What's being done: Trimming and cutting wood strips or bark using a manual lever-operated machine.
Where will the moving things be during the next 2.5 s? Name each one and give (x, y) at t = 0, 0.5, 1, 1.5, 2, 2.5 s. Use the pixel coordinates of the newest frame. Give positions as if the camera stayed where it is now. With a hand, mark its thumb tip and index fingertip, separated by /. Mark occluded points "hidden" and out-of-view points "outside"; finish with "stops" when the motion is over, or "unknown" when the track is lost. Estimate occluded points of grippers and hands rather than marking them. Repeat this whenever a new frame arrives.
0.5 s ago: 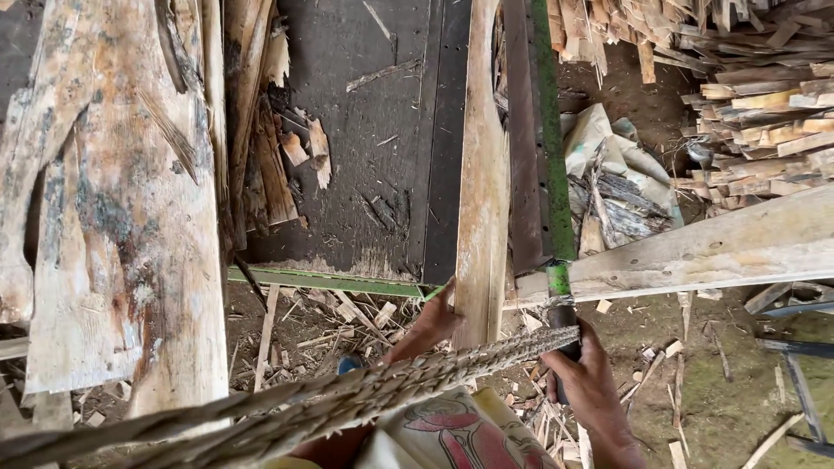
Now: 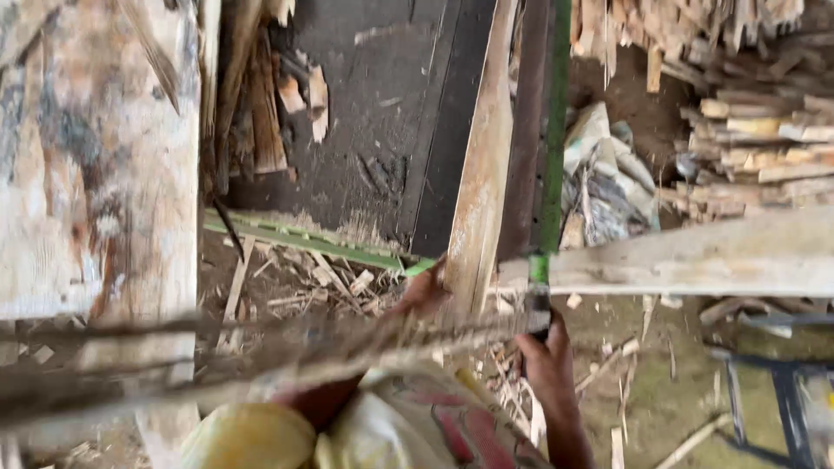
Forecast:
long pale wood strip: (485, 163) (469, 136) (480, 127) (470, 123) (473, 130) (470, 135)
green cutter lever with blade: (549, 156) (515, 144) (541, 142) (523, 144) (518, 146) (522, 141)
left hand: (444, 294)/(438, 255) (440, 288)/(431, 248) (455, 253)/(447, 212) (449, 233)/(438, 197) (444, 220)/(440, 186) (445, 219)/(440, 189)
right hand: (518, 332)/(530, 304) (496, 325)/(511, 299) (513, 333)/(528, 303) (498, 329)/(513, 306) (491, 321)/(509, 300) (508, 322)/(521, 295)

